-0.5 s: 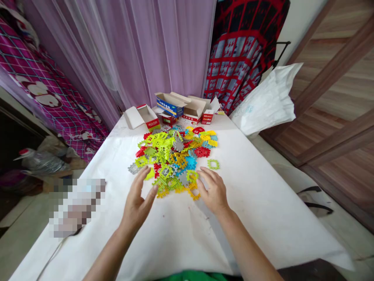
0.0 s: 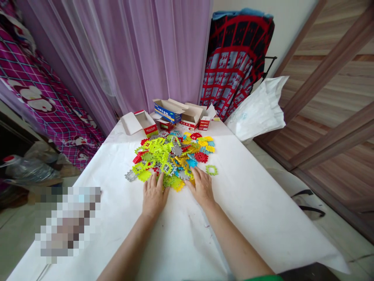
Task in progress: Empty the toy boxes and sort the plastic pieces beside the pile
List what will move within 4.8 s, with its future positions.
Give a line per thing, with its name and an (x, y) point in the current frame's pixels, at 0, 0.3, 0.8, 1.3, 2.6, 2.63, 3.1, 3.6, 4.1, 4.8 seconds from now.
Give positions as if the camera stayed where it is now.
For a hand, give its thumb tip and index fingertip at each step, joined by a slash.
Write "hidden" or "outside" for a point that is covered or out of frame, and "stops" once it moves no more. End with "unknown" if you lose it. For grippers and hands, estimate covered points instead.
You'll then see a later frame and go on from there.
green square frame piece: (212, 169) (212, 169) (212, 169) (212, 169) (210, 168) (210, 171) (201, 175) (196, 181) (214, 169) (216, 169)
left hand: (166, 186)/(162, 173) (162, 184)/(163, 179) (167, 185)/(166, 191) (170, 185)/(169, 192) (163, 183)/(166, 176) (161, 182)/(164, 175) (146, 177)/(147, 172) stops
right hand: (187, 179)/(189, 168) (201, 172)/(198, 168) (175, 190)/(176, 175) (176, 192)/(178, 175) (206, 174)/(202, 169) (207, 173)/(205, 168) (198, 178)/(199, 166) (197, 186)/(196, 177) (217, 176)/(214, 164) (215, 174)/(217, 166)

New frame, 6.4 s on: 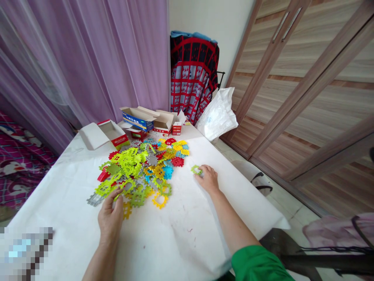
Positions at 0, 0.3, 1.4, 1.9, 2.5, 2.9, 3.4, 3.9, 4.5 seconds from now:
green round-holed frame piece: (165, 190) (165, 190) (187, 180) (189, 173) (196, 167) stops
right hand: (197, 174)/(198, 170) (186, 180)/(184, 179) (187, 185)/(189, 179) (190, 179)/(191, 176) (200, 173)/(200, 168) (199, 174)/(199, 167) (199, 174)/(201, 167) (159, 189)/(162, 184) (164, 188)/(166, 182)

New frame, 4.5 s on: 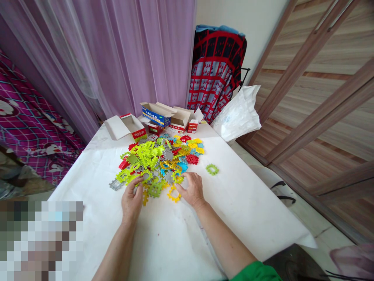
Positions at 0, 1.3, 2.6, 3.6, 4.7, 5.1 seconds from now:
green square frame piece: (212, 169) (212, 169) (213, 168) (230, 155) (220, 140) (222, 145)
green round-holed frame piece: (212, 169) (212, 169) (213, 167) (230, 155) (220, 140) (222, 144)
right hand: (178, 183)/(181, 177) (208, 181)/(202, 171) (213, 172)/(216, 166) (227, 158)/(233, 154) (218, 143)/(222, 140) unknown

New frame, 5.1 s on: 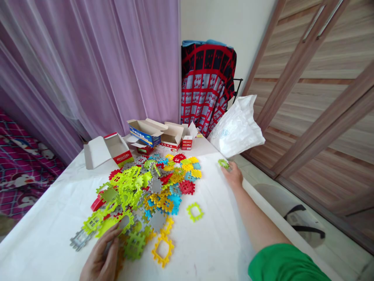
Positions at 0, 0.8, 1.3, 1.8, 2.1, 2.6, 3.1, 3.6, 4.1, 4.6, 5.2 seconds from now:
green square frame piece: (223, 164) (233, 181) stops
green round-holed frame piece: (223, 164) (233, 180) stops
lime square frame piece: (195, 212) (195, 212) (196, 212) (212, 202) (209, 199) (210, 202) stops
pile of colourful plastic pieces: (140, 201) (140, 201) (140, 201) (140, 201) (140, 201) (140, 201) (140, 206) (135, 209) (132, 205) (131, 201) (130, 198)
left hand: (117, 243)/(119, 234) (118, 239)/(124, 229) (118, 239)/(124, 229) (119, 240)/(125, 230) (119, 241)/(124, 231) (114, 243)/(119, 233) (113, 242)/(117, 231) (126, 245)/(125, 228) (159, 236)/(151, 210) (146, 225)/(145, 210) (120, 223)/(124, 213)

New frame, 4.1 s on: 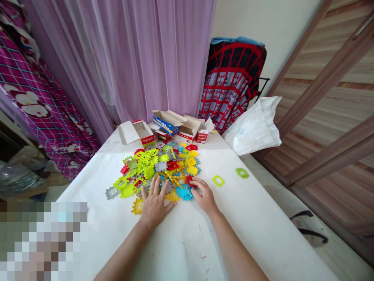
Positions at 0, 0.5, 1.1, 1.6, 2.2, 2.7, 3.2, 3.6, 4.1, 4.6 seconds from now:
solid yellow square piece: hidden hidden (196, 168) (201, 172) (199, 180) (207, 180) stops
light blue toothed piece: hidden (189, 186) (189, 186) (189, 186) (189, 186) (189, 186) (191, 185) (192, 185) (206, 191) (218, 171)
left hand: (174, 201)/(169, 181) (165, 191)/(165, 180) (147, 185)/(149, 179) stops
right hand: (193, 190)/(189, 183) (192, 180)/(189, 178) (198, 173)/(197, 165) (205, 173)/(205, 168) (202, 186)/(201, 178) (209, 185)/(210, 179) (195, 189)/(194, 184) (195, 191)/(196, 184) (207, 197)/(209, 190) (216, 175)/(221, 171)

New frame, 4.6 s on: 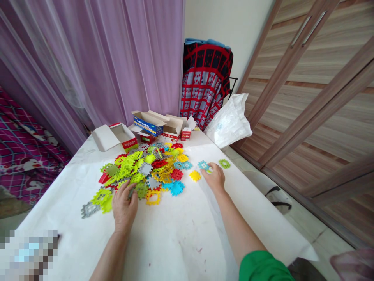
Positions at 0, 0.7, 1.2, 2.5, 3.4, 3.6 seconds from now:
right hand: (202, 170)/(206, 166) (206, 176)/(208, 174) (193, 178)/(194, 174) (193, 172)/(190, 166) (199, 165)/(204, 160) (198, 166)/(204, 161)

